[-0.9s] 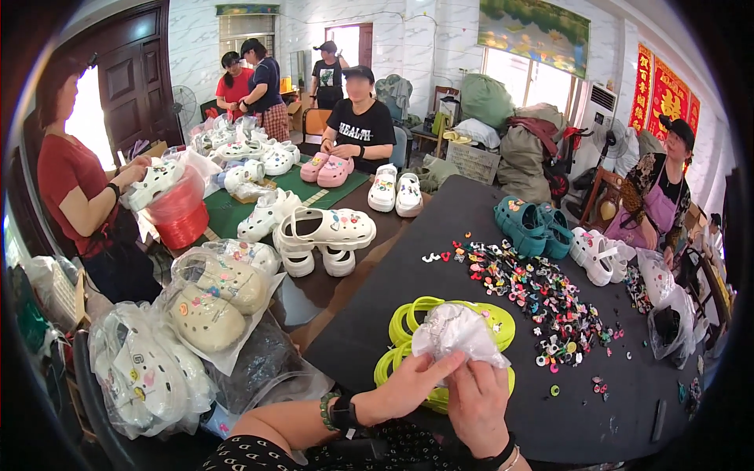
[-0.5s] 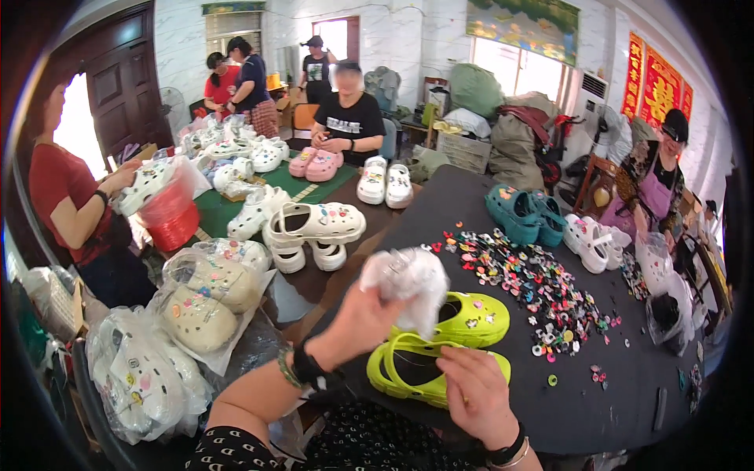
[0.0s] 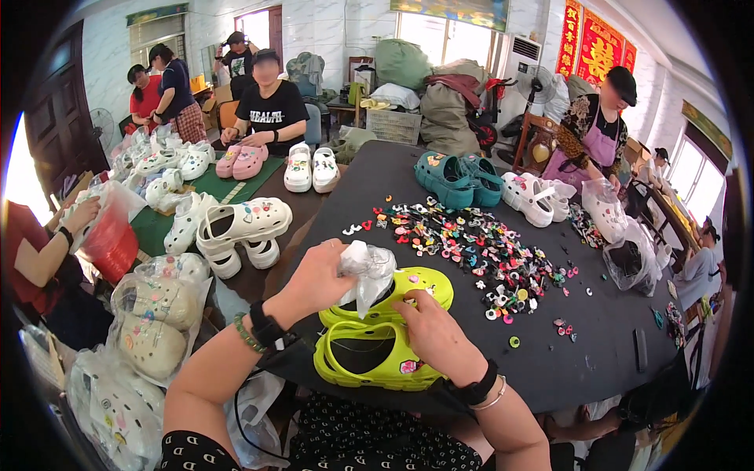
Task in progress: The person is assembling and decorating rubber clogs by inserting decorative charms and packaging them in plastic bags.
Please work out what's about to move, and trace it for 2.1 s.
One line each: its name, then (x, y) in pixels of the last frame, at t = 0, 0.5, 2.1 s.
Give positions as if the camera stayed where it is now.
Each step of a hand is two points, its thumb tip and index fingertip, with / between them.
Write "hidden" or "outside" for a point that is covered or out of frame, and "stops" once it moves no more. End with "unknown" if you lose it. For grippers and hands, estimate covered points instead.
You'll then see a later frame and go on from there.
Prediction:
crumpled white stuffing paper: (366, 271) (379, 294) hidden
left hand: (352, 277)/(355, 264) (361, 303)/(363, 297) (389, 295)/(393, 293)

